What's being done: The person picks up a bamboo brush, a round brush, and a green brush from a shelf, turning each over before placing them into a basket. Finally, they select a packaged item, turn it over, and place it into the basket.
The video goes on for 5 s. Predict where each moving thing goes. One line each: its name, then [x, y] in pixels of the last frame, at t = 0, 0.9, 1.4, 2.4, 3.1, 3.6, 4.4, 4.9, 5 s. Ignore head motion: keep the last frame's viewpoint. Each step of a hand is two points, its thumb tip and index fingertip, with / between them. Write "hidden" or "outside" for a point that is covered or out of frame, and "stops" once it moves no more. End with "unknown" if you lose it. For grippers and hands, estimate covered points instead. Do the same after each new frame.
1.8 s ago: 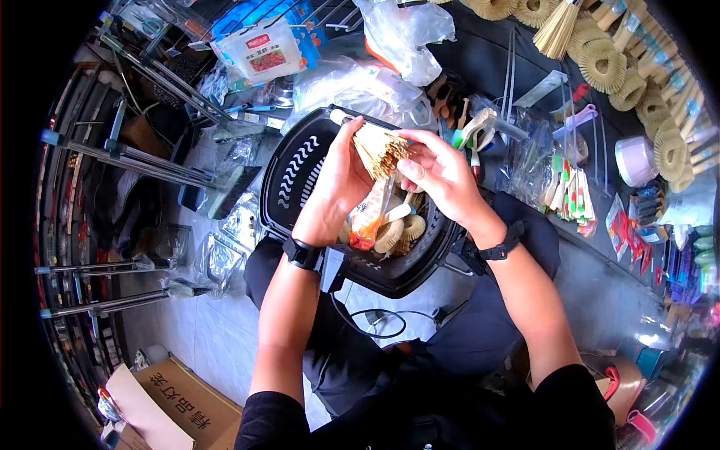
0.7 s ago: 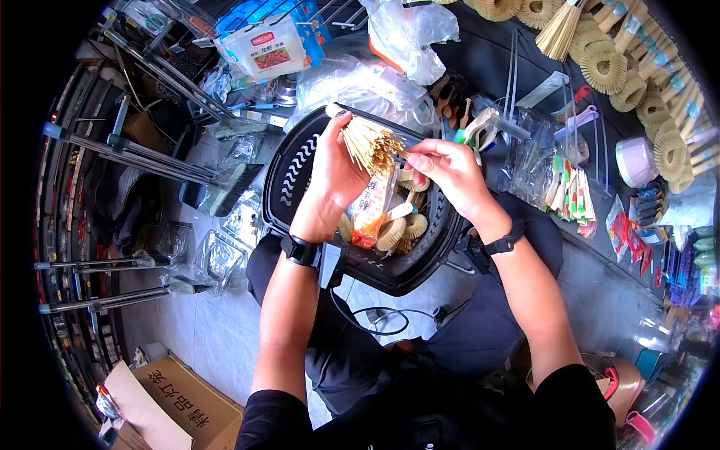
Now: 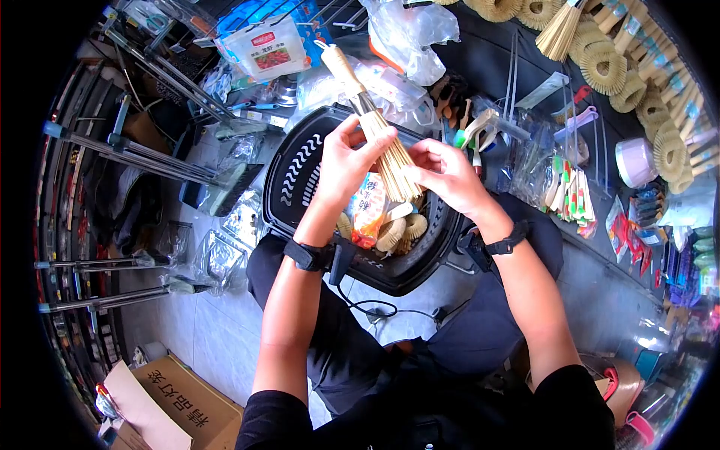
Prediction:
bamboo pot brush with wooden handle: [371, 121] [391, 112] [381, 116] [382, 122] [406, 122] [400, 119] [400, 120] [407, 121] [412, 120]
left hand: [391, 130]/[386, 122] [388, 135]/[392, 117] [387, 137]/[380, 118] [387, 137]/[373, 113] [402, 162]/[403, 152] [407, 158]/[406, 143] [411, 155]/[410, 142] stops
right hand: [404, 170]/[403, 160] [402, 171]/[399, 150] [395, 176]/[397, 164] [422, 148]/[399, 155] [410, 169]/[400, 160] [403, 181]/[398, 159] [401, 182]/[401, 168] [419, 169]/[410, 176] [407, 171]/[405, 176]

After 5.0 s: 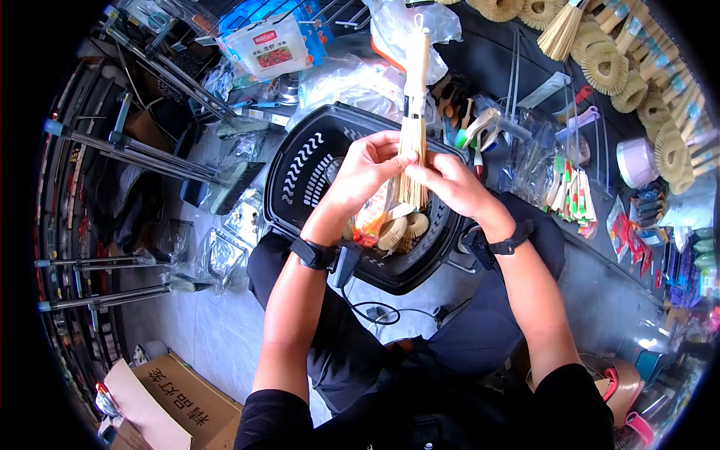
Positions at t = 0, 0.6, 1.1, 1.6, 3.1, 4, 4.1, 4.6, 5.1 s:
bamboo pot brush with wooden handle: [414, 118] [409, 127] [394, 173] [368, 201] hidden hidden hidden hidden hidden
left hand: [411, 156]/[415, 144] [413, 156]/[418, 151] [404, 185]/[402, 178] [370, 206]/[377, 205] [441, 224]/[451, 219] [390, 164]/[402, 157] outside unknown
right hand: [409, 169]/[407, 175] [407, 179]/[408, 181] [409, 196]/[410, 196] [374, 209]/[374, 202] [636, 429]/[638, 444] unknown

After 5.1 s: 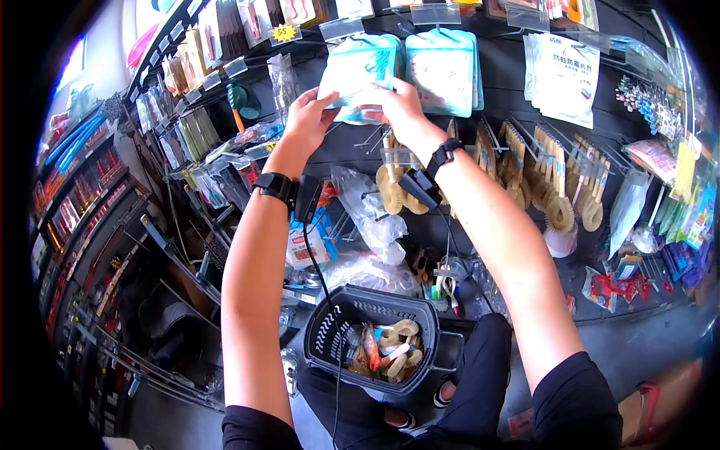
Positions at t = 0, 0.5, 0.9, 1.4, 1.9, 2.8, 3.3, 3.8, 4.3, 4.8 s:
white and teal packaged pouch: [358, 73] [359, 73] [357, 71] [355, 76] [339, 77] [367, 316] [374, 280] [379, 282] [380, 278] [383, 274]
left hand: [333, 92]/[333, 86] [334, 98]/[332, 91] [332, 92]/[330, 89] [335, 94]/[333, 88] [317, 105]/[315, 97] [367, 323]/[369, 317] [368, 290]/[373, 296] [367, 294]/[378, 301] [369, 289]/[376, 302] [379, 296]/[371, 282]
right hand: [372, 85]/[368, 83] [365, 68]/[370, 62] [369, 62]/[367, 61] [364, 68]/[362, 56] [351, 53]/[349, 47] [406, 295]/[399, 290] [403, 270]/[397, 270] [406, 279]/[401, 287] [408, 276]/[402, 283] [406, 274]/[407, 279]

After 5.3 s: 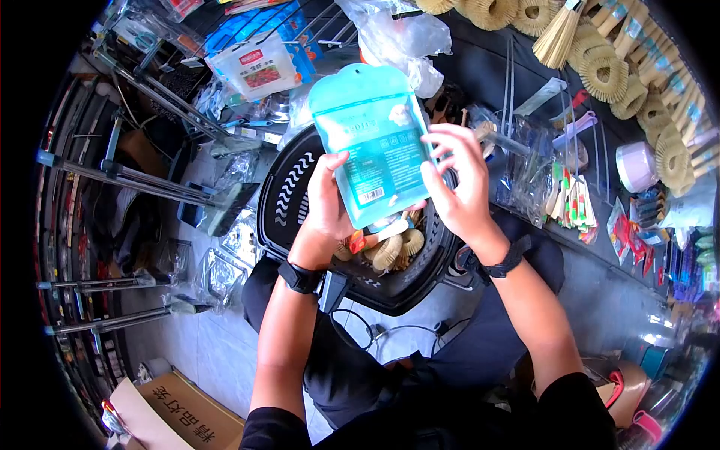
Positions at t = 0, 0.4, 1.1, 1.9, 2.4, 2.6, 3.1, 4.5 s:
white and teal packaged pouch: [372, 144] [387, 144] [389, 145] [395, 115] [388, 127] [392, 139] [409, 159] [383, 215]
left hand: [339, 148]/[381, 140] [348, 157]/[377, 144] [353, 157]/[380, 147] [405, 176]/[396, 138] [352, 152]/[364, 154] [343, 151]/[356, 152] [365, 161]/[376, 154] [357, 228]/[348, 218]
right hand: [425, 165]/[427, 139] [435, 153]/[436, 161] [438, 155]/[435, 160] [428, 158]/[433, 149] [452, 153]/[452, 160] [468, 139]/[464, 142] [445, 146]/[435, 134] [403, 212]/[404, 205]

